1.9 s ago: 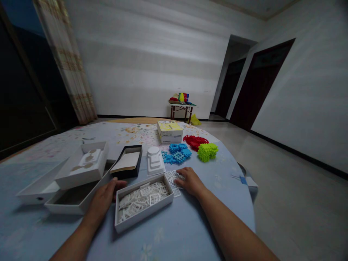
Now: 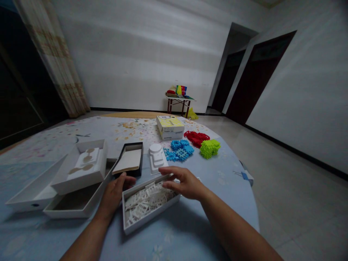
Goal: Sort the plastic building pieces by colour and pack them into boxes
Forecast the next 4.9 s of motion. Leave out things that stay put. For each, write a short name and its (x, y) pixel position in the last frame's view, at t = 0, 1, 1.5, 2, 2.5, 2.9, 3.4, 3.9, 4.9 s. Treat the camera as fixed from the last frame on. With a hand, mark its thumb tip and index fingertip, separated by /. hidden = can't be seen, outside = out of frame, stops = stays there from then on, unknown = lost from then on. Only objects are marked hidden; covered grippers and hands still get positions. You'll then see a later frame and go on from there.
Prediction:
white plastic building piece: hidden (172, 171) (172, 173) (179, 161) hidden hidden hidden hidden hidden
white plastic building pieces: hidden hidden hidden (192, 185) (192, 185) (192, 185) (192, 185) (188, 183) (174, 177)
right hand: (166, 181)/(161, 169) (173, 176)/(171, 168) (174, 178)/(172, 173) (178, 166)/(179, 163) (171, 175)/(171, 172) (178, 166)/(178, 164) (191, 183)/(192, 170) (191, 193)/(189, 179) (175, 167)/(170, 160)

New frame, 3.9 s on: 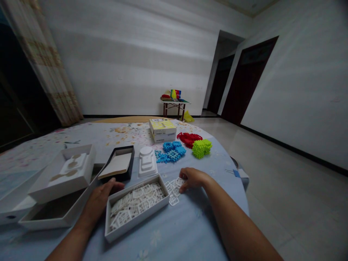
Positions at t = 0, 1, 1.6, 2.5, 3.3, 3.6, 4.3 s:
white plastic building pieces: (178, 184) (158, 177) hidden hidden hidden hidden hidden
white plastic building pieces: (173, 196) (173, 196) (171, 190) (171, 186) (157, 169) hidden hidden
right hand: (182, 194)/(181, 180) (161, 167)/(158, 161) (171, 208)/(165, 182) (171, 192)/(169, 181) (157, 171)/(158, 167) (141, 179)/(140, 173) (150, 197)/(147, 196)

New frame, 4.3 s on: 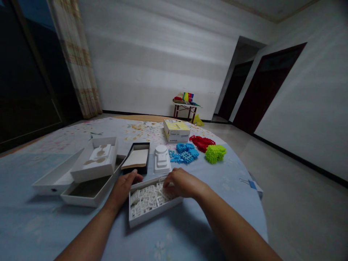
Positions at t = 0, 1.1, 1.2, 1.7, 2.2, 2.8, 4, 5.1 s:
flat white cardboard insert: (136, 158) (136, 158) (136, 158) (136, 158) (143, 154) (142, 153) (163, 186) (158, 192)
left hand: (138, 170)/(143, 181) (135, 169)/(142, 180) (136, 170)/(142, 181) (136, 170)/(142, 181) (134, 170)/(139, 168) (134, 169)/(138, 165) (129, 167)/(134, 163) (150, 186)/(150, 180)
right hand: (167, 192)/(164, 190) (147, 175)/(145, 165) (143, 176)/(142, 165) (142, 165)/(142, 166) (155, 155)/(156, 153) (149, 151)/(149, 150) (178, 163)/(173, 162) (173, 173)/(168, 172)

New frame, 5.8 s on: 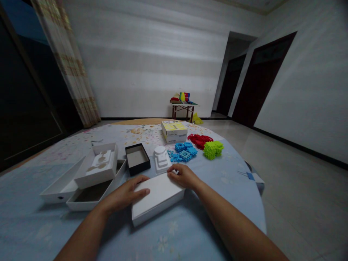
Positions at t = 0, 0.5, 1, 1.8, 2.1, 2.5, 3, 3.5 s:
flat white cardboard insert: (158, 193) (157, 193) (157, 193) (159, 190) (163, 187) (151, 153) (133, 155) (133, 155)
white moulded plastic insert: (162, 158) (162, 158) (162, 158) (162, 158) (162, 158) (162, 158) (159, 160) (163, 150)
left hand: (149, 191)/(153, 184) (148, 188)/(153, 179) (146, 189)/(154, 181) (138, 180)/(147, 179) (139, 176)/(148, 178) (136, 172)/(143, 177) stops
right hand: (170, 175)/(168, 174) (171, 170)/(169, 169) (170, 174)/(170, 175) (172, 170)/(172, 171) (177, 164)/(177, 167) (167, 154)/(169, 155) (155, 158)/(162, 152) (171, 154)/(170, 144)

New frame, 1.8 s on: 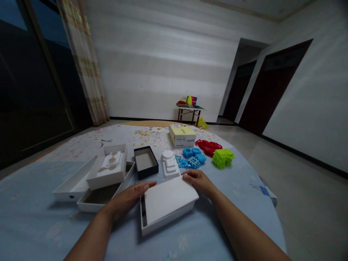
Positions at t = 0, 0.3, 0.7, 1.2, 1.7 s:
flat white cardboard insert: (170, 198) (174, 195) (162, 157) (143, 158) (143, 158)
white moulded plastic insert: (170, 164) (170, 164) (170, 164) (168, 165) (174, 156)
left hand: (149, 185)/(156, 184) (149, 181)/(157, 183) (146, 176)/(152, 181) stops
right hand: (183, 177)/(181, 177) (188, 171)/(187, 173) (178, 159)/(179, 160) (164, 163)/(171, 157) (181, 160)/(180, 149)

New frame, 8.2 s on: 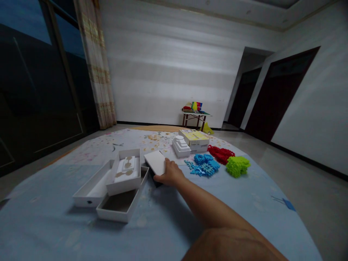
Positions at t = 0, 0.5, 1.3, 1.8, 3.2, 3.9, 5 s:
flat white cardboard insert: (156, 162) (180, 184) (177, 155) (174, 165) stops
black cardboard box: (157, 172) (179, 194) (178, 190) (179, 195) (193, 208) stops
blue plastic building pieces: (203, 169) (203, 169) (203, 169) (203, 169) (197, 169) (196, 179) (198, 179)
right hand: (154, 179)/(166, 159) (200, 208)/(189, 177) (180, 173)/(184, 155) (185, 170)/(187, 159) (213, 177)/(197, 163) (211, 186)/(197, 174) (211, 186)/(203, 168)

